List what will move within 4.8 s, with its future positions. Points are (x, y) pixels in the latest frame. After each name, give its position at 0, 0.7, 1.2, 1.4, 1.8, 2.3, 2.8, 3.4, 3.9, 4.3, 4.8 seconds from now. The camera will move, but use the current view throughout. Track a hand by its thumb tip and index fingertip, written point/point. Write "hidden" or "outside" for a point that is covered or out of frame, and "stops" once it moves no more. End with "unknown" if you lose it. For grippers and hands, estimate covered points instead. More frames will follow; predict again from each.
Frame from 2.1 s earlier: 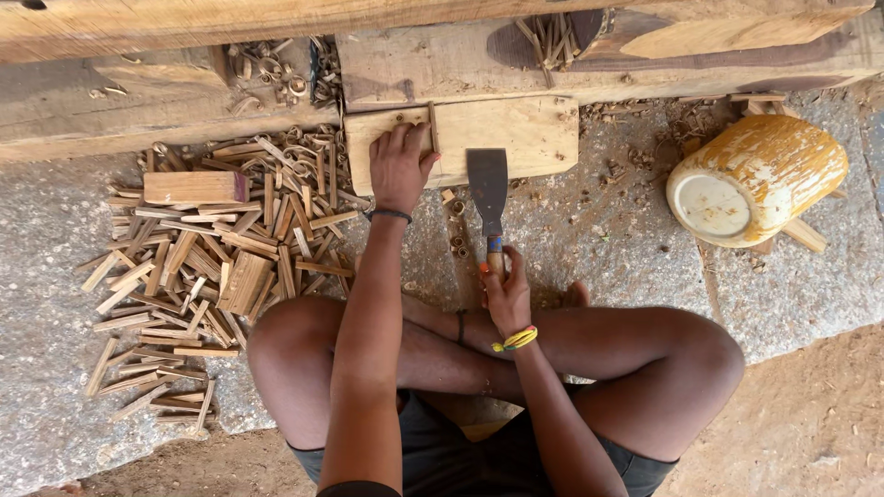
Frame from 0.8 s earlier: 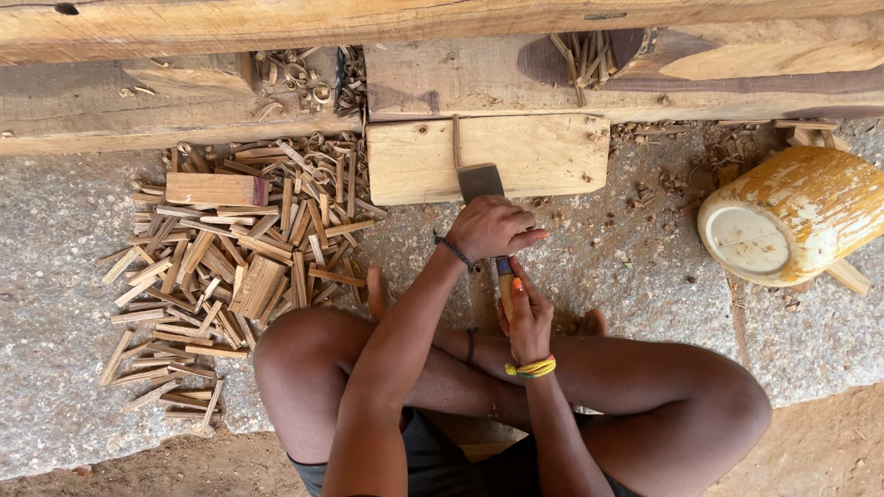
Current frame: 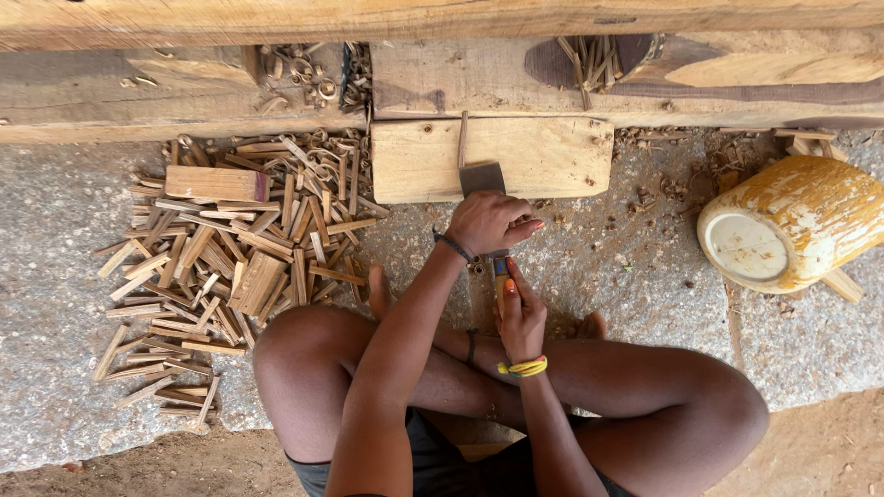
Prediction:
wide-bladed chisel with wooden handle: (493, 235) (488, 226) (492, 221) (499, 199) (495, 177) (525, 207) (481, 203) (513, 234) (496, 226) (497, 222) (501, 192)
left hand: (540, 226)/(525, 220) (536, 226)/(516, 222) (542, 220)/(527, 211) (549, 205)/(537, 193) (550, 179)/(527, 168) (571, 219)/(559, 208) (526, 188)/(514, 188) (564, 230)/(544, 230) (548, 209)/(530, 211) (546, 201)/(528, 205) (552, 179)/(531, 182)
right hand: (510, 286)/(511, 262) (498, 280)/(505, 256) (495, 266)/(506, 241) (497, 246)/(507, 222) (494, 234)/(503, 209) (534, 256)/(533, 232) (497, 240)/(500, 219) (526, 278)/(522, 259) (513, 274)/(511, 253) (511, 269)/(513, 247) (506, 246)/(509, 227)

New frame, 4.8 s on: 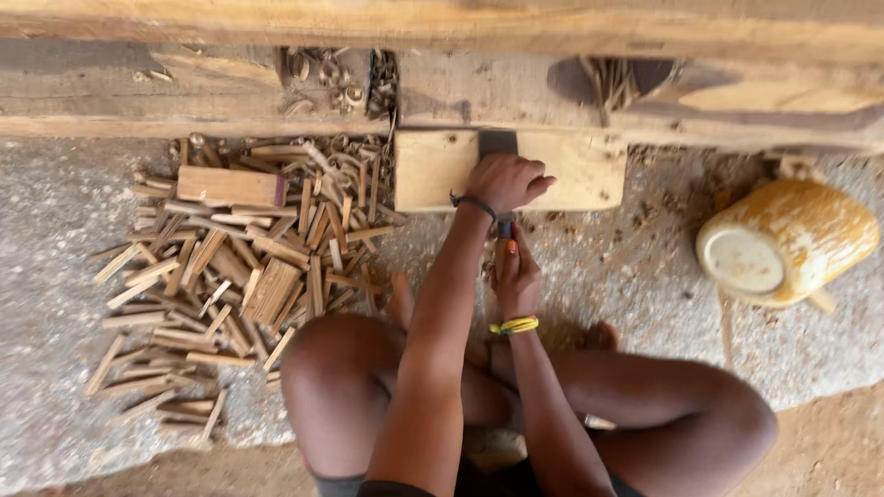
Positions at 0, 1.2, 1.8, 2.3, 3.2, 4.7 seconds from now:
wide-bladed chisel with wooden handle: (503, 197) (512, 223) (513, 222) (517, 235) (495, 226) (479, 181)
left hand: (553, 186)/(531, 188) (465, 181)/(457, 152) (471, 171)/(448, 146) (516, 185)/(496, 138) (541, 212)/(524, 208) (531, 162)/(505, 161)
right hand: (510, 250)/(511, 231) (522, 265)/(520, 255) (518, 263)/(519, 249) (528, 281)/(531, 261) (510, 276)/(511, 260) (482, 227)/(489, 212)

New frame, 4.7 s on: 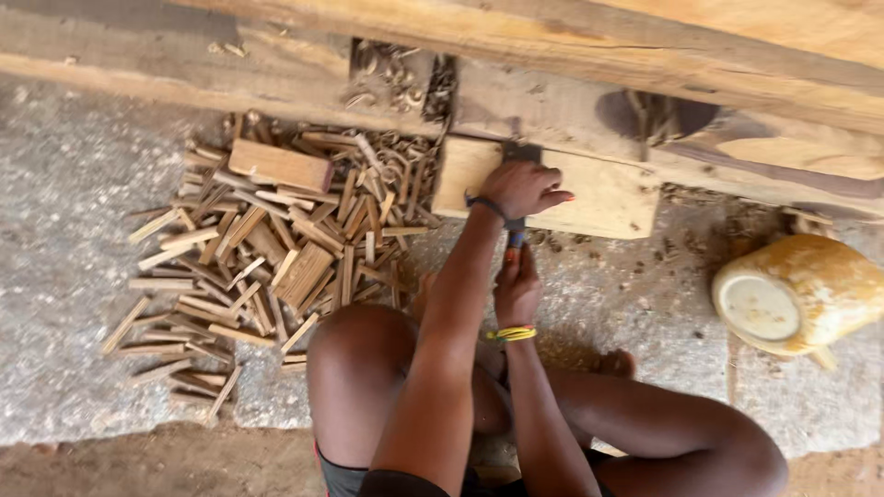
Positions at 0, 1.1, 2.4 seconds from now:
wide-bladed chisel with wooden handle: (517, 207) (575, 265) (532, 260)
left hand: (569, 197)/(543, 193) (510, 204)/(494, 171) (582, 267)/(569, 252)
right hand: (515, 251)/(521, 238) (564, 305)/(558, 299) (545, 307)/(536, 294)

